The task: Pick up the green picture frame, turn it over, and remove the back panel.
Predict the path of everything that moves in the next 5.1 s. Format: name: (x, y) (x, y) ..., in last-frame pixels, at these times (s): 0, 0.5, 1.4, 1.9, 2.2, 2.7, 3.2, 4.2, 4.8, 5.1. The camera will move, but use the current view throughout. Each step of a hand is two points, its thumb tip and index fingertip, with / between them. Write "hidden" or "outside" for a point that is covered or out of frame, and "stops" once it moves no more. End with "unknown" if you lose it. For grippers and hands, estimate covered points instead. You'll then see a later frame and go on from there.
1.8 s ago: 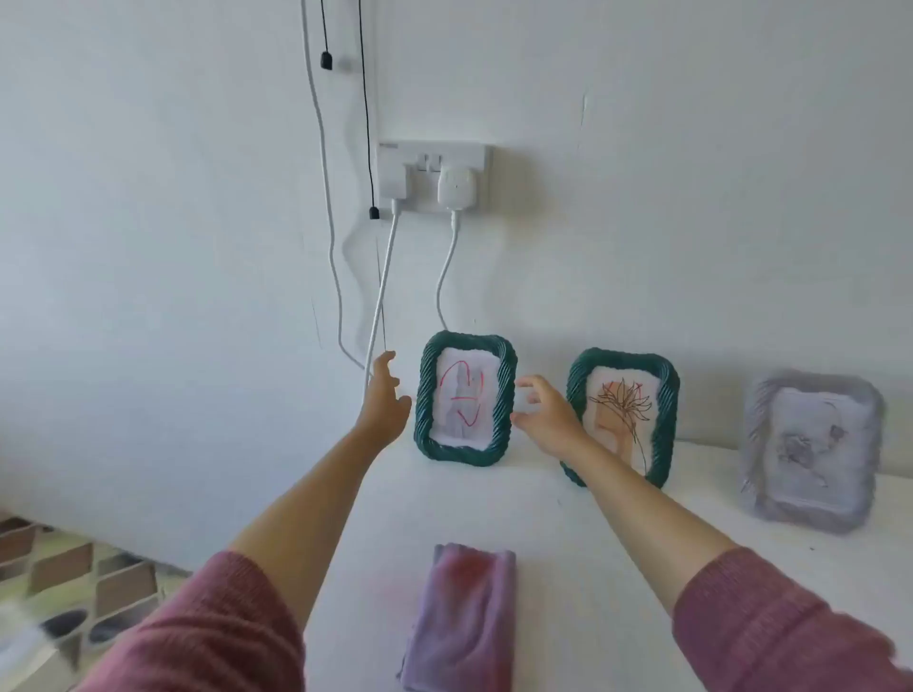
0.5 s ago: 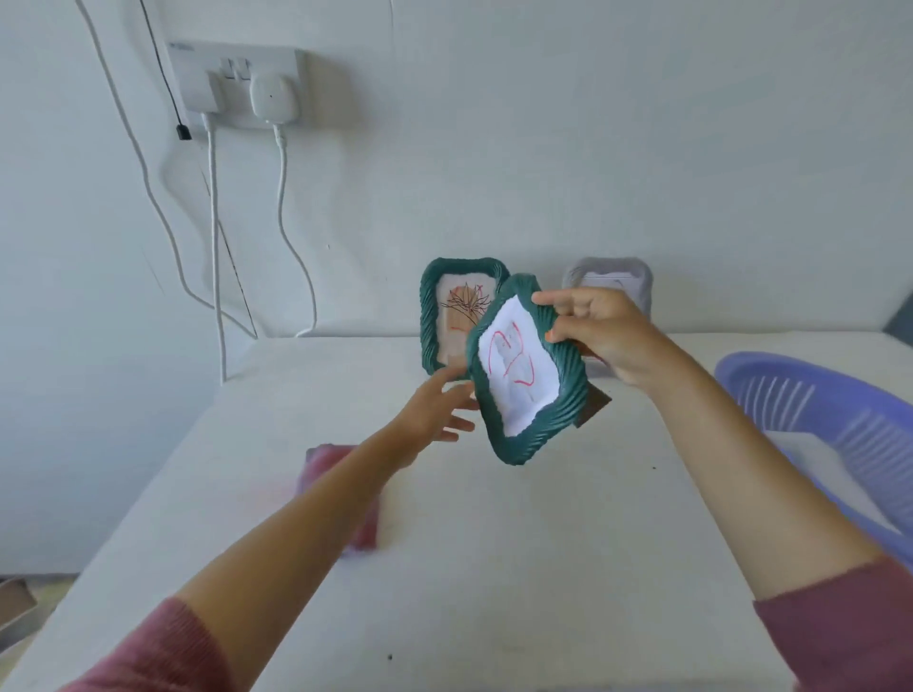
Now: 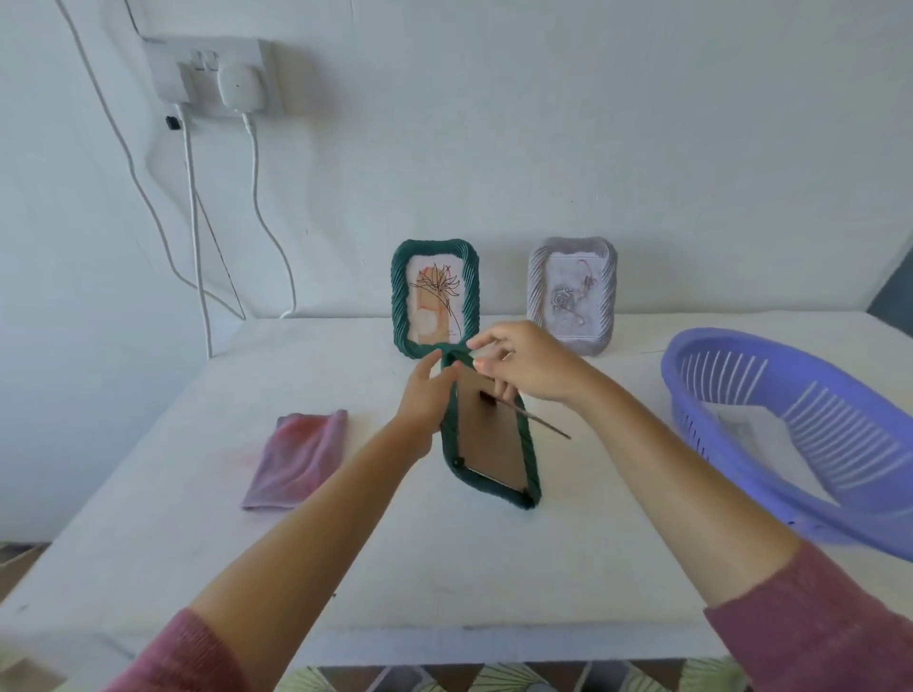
green picture frame: (489, 427) (482, 454) (487, 460) (502, 458) (503, 454) (505, 457) stops
brown cardboard back panel: (491, 429) (483, 456) (489, 464) (500, 464) (499, 458) (502, 450) (503, 451) (502, 451) (503, 450) (507, 444)
left hand: (454, 363)/(446, 348) (432, 421)/(435, 423) (450, 396)/(453, 398) (458, 395)/(461, 394) (458, 408)/(457, 400) (472, 492)/(469, 479) (471, 516)/(474, 492) (456, 440)/(460, 438) (462, 440)/(470, 445) (476, 424)/(478, 425)
right hand: (473, 361)/(466, 346) (477, 465)/(483, 443) (519, 404)/(513, 407) (518, 394)/(518, 396) (529, 414)/(531, 401) (543, 512)/(543, 490) (545, 521)/(547, 502) (543, 442)/(540, 425) (533, 449)/(535, 426) (534, 446)/(536, 424)

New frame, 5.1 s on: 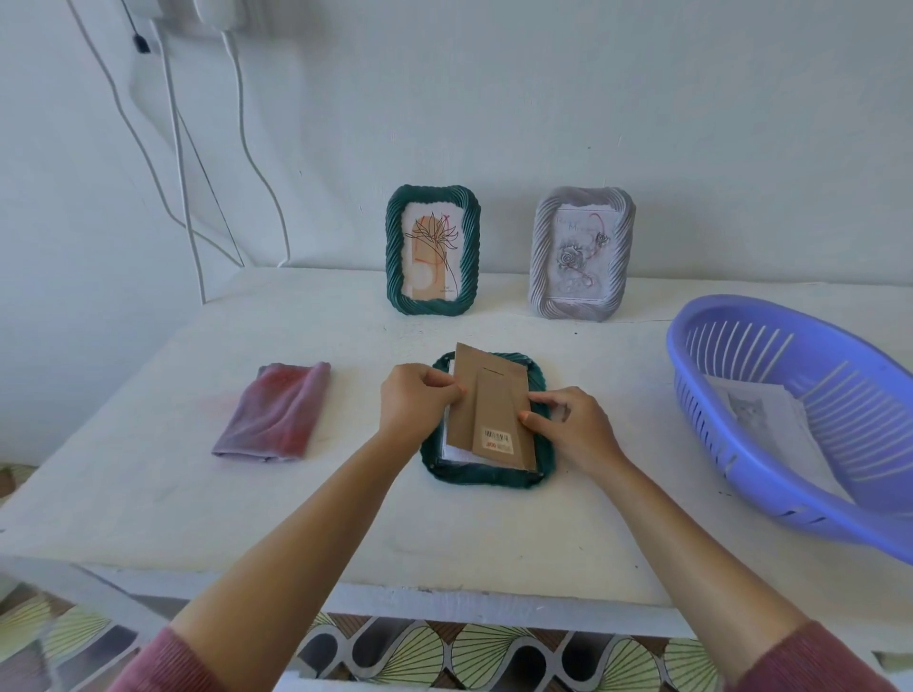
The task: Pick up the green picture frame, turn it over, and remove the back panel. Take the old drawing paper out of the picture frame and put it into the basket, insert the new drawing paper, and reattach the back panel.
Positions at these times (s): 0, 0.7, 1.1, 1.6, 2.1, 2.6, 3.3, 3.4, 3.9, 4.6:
brown cardboard back panel: (491, 408) (372, 391) (379, 405) (371, 404) stops
white paper sheet: (456, 451) (456, 451) (456, 451) (468, 415) (507, 378) (685, 445) (664, 447) stops
cat drawing paper: (773, 432) (773, 432) (773, 432) (773, 432) (773, 432) (769, 427) (764, 420) (777, 428) (731, 315) (475, 400)
purple plastic basket: (802, 417) (802, 417) (802, 417) (802, 417) (802, 417) (834, 421) (824, 425) (835, 429) (773, 408) (773, 408)
left hand: (458, 385)/(458, 386) (337, 383)/(347, 361) (357, 374)/(366, 364) (462, 399)/(439, 397) (477, 360)/(472, 355) (640, 438)/(629, 423) (717, 396)/(708, 365) (725, 398)/(717, 367) (682, 285)/(682, 313) (468, 389)/(457, 394)
right hand: (519, 411)/(525, 389) (520, 412)/(515, 391) (521, 414)/(516, 393) (519, 413)/(516, 392) (629, 367)/(647, 322) (709, 407)/(763, 390) (782, 471)/(819, 474) (815, 476)/(844, 480) (793, 299)/(808, 329) (515, 400)/(521, 385)

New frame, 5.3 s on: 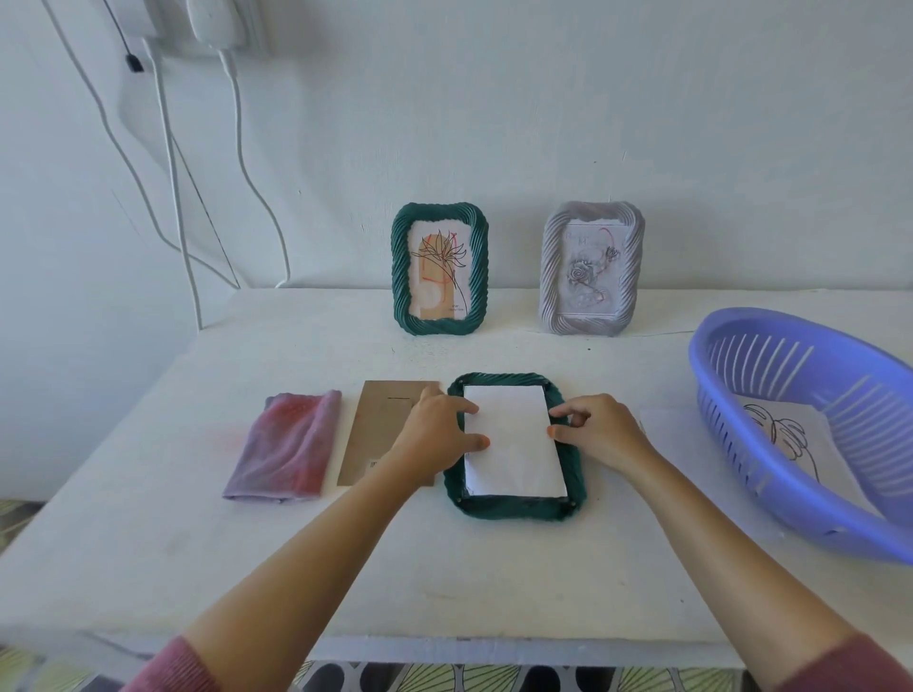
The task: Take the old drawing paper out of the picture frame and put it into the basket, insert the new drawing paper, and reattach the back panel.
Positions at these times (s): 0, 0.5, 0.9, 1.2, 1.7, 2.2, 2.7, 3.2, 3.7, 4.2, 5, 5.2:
brown cardboard back panel: (385, 431) (385, 431) (397, 433) (398, 435) (427, 386) (512, 434) (513, 432) (512, 437) stops
cat drawing paper: (512, 441) (511, 443) (511, 445) (510, 447) (530, 481) (530, 481) (530, 481) (530, 481) hidden hidden hidden hidden
left hand: (489, 438)/(475, 403) (488, 445)/(475, 407) (394, 422)/(366, 393) (411, 441)/(366, 394) (451, 380)/(407, 342) (538, 429)/(485, 396) (541, 429)/(489, 398) (525, 420)/(471, 393) (496, 430)/(470, 415) (501, 432)/(476, 420) (481, 507)/(467, 498) (480, 502)/(468, 504)
right hand: (548, 425)/(549, 409) (543, 425)/(540, 407) (545, 423)/(540, 406) (548, 418)/(541, 404) (529, 387)/(522, 378) (550, 426)/(546, 413) (554, 424)/(547, 413) (549, 430)/(546, 415) (551, 425)/(546, 416) (548, 427)/(543, 419) (548, 496)/(556, 486) (547, 492)/(556, 477)

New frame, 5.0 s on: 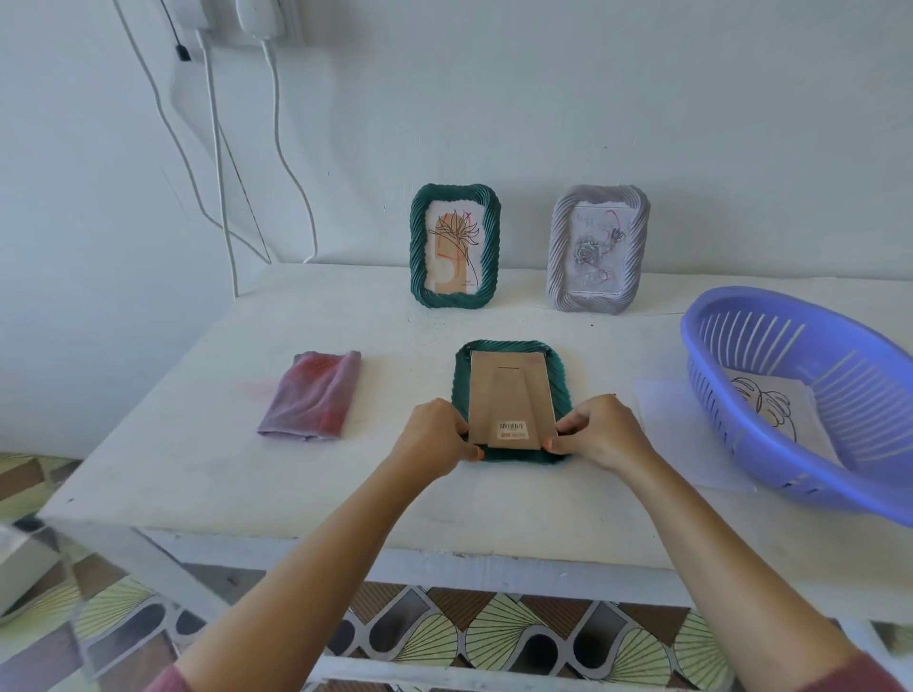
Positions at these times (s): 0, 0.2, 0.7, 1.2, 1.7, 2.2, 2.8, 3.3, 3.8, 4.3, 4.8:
green picture frame: (511, 401) (511, 402) (512, 403) (510, 401) (509, 401) (512, 401) (512, 409) (509, 410) (511, 406) (548, 373) (476, 380)
brown cardboard back panel: (511, 399) (509, 401) (512, 402) (511, 400) (509, 401) (511, 400) (510, 408) (509, 408) (511, 404) (543, 372) (469, 437)
left hand: (481, 453)/(468, 443) (480, 449)/(469, 449) (474, 445)/(476, 431) (477, 444)/(483, 442) (478, 436)/(480, 438) (482, 412)/(476, 418) (477, 348)/(474, 340) (478, 350)/(478, 350) (462, 352)/(465, 349) (477, 348)/(482, 347) (442, 319)/(435, 301)
right hand: (541, 446)/(549, 438) (541, 443)/(550, 432) (544, 456)/(549, 440) (546, 445)/(558, 452) (545, 434)/(553, 440) (544, 418)/(546, 428) (540, 353)/(537, 347) (541, 352)/(536, 352) (557, 360)/(550, 348) (577, 322)/(573, 311) (519, 337)/(504, 330)

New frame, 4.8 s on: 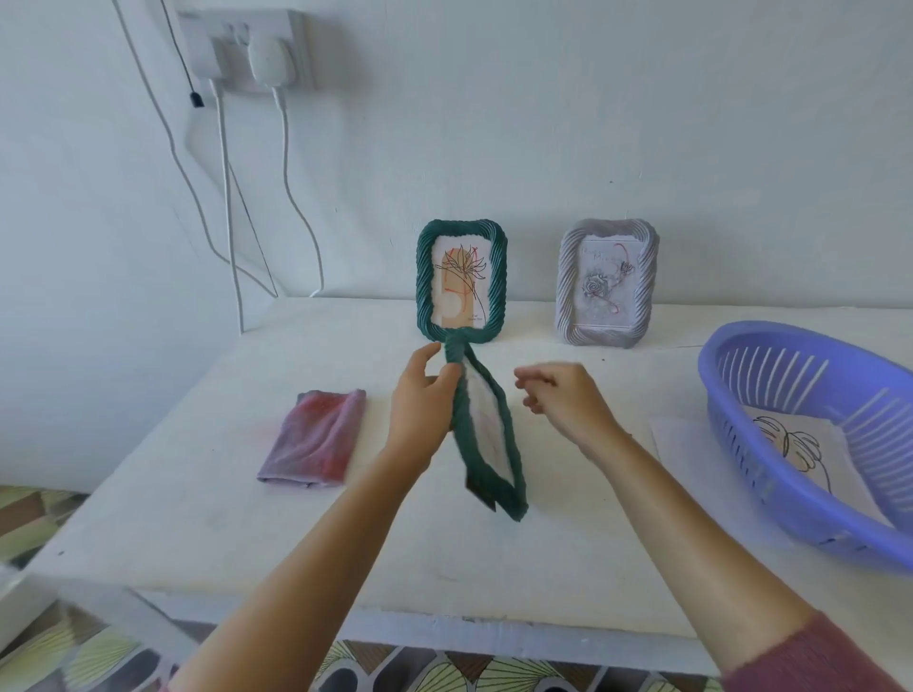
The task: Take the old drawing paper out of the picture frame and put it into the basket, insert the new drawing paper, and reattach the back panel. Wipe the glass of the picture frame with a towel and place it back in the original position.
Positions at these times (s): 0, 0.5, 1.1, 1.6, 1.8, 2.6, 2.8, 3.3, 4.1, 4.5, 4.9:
green picture frame: (485, 424) (485, 444) stops
cat drawing paper: hidden (485, 438) (487, 439) (482, 455) (479, 463) (479, 424) (482, 442) stops
pink folded towel: (314, 438) (314, 438) (318, 436) (469, 409) (506, 392) (515, 446) (516, 398) (523, 400) (522, 461) (499, 393) (335, 436)
left hand: (449, 360)/(442, 340) (431, 405)/(437, 387) (358, 414)/(311, 399) (471, 342)/(464, 343) (442, 347)/(436, 335) (436, 406)/(441, 382) (434, 407)/(439, 383) (437, 407)/(442, 382) (436, 405)/(443, 382) (528, 362)/(478, 313) (375, 434)/(343, 397)
right hand: (529, 377)/(513, 369) (524, 423)/(533, 393) (521, 422)/(532, 394) (467, 357)/(426, 360) (519, 355)/(504, 355) (499, 462)/(469, 434) (490, 399)/(476, 372) (503, 400)/(482, 374) (506, 472)/(473, 447) (500, 350)/(477, 353) (532, 382)/(541, 409)

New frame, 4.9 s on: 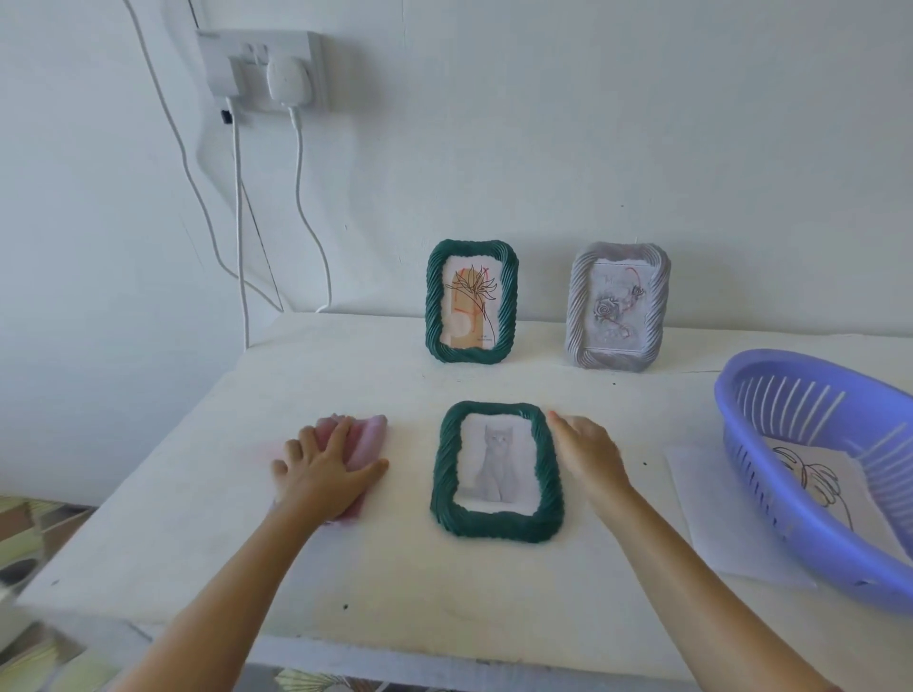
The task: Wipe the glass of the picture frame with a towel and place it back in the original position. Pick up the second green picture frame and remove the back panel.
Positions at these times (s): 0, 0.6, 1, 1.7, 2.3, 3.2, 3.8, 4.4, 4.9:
green picture frame: (498, 471) (500, 469) (422, 359) (334, 296) stops
green frame with flower drawing: (471, 301) (471, 301) (471, 301) (471, 301) (471, 301) (471, 301) (471, 301) (470, 304) (514, 335)
cat drawing paper: (498, 464) (498, 461) (426, 360) (339, 300) stops
left hand: (383, 458)/(351, 418) (452, 449)/(445, 451) (383, 365)/(372, 334) (306, 308)/(299, 286) (304, 331)/(297, 303) (303, 332)/(296, 303) (403, 311)/(407, 285) (430, 329)/(435, 288) (465, 353)/(471, 322)
right hand: (546, 408)/(553, 435) (535, 453)/(549, 466) (448, 363)/(450, 340) (355, 298)/(362, 294) (366, 336)/(382, 312) (364, 337)/(383, 311) (462, 303)/(479, 278) (509, 327)/(513, 288) (548, 335)/(551, 293)

